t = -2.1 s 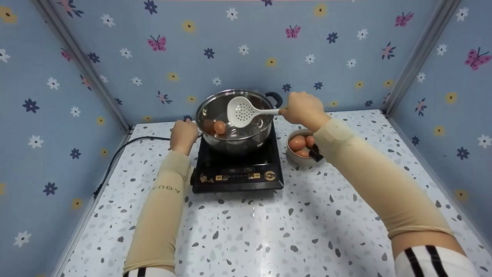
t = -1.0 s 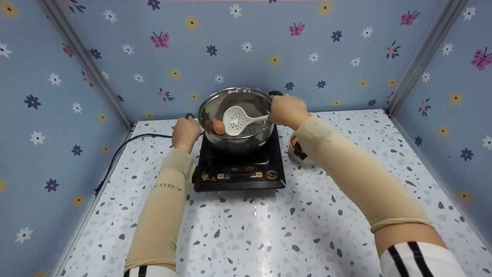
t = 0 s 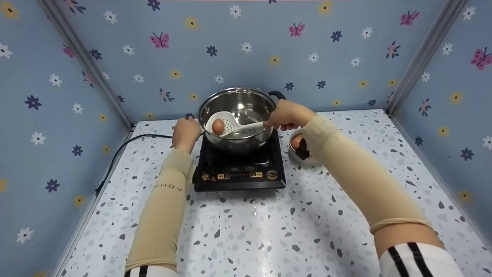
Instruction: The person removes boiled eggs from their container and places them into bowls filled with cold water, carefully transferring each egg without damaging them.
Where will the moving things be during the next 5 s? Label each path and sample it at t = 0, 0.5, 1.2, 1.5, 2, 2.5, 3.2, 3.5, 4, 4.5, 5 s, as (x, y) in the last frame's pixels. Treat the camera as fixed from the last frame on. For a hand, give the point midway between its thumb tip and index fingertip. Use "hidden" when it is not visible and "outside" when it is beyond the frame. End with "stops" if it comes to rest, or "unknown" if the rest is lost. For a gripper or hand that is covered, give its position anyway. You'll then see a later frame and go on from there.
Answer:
white slotted spoon: (235, 126) (236, 124) (246, 119) (252, 116) (258, 114) (267, 111) (280, 108) (287, 106) (298, 105) (309, 106) (318, 110)
brown egg: (218, 126) (222, 122) (227, 116) (242, 114) (238, 111) (257, 107) (266, 104) (274, 101) (285, 100) (295, 101) (303, 106)
right hand: (264, 125) (268, 125) (282, 122) (287, 120) (292, 120) (306, 117) (318, 115) (326, 113) (336, 114) (346, 117) (356, 122)

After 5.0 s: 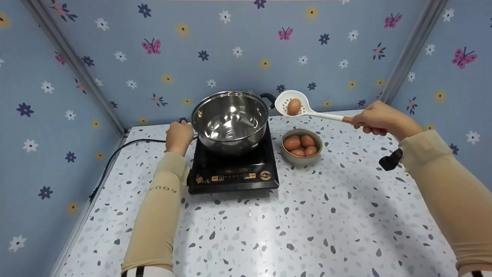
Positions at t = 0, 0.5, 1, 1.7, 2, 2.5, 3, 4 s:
white slotted spoon: (308, 111) (317, 118) (328, 125) (335, 135) (335, 135) (336, 132) (334, 126) (330, 111)
brown egg: (294, 107) (302, 114) (311, 121) (313, 133) (311, 135) (306, 140) stops
right hand: (344, 121) (354, 128) (364, 135) (373, 142) (374, 140) (372, 134) (370, 128) (363, 124)

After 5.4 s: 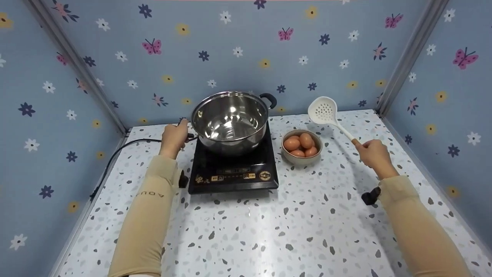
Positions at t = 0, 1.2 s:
white slotted spoon: (335, 122) (334, 136)
left hand: (180, 124) (171, 140)
right hand: (349, 144) (345, 156)

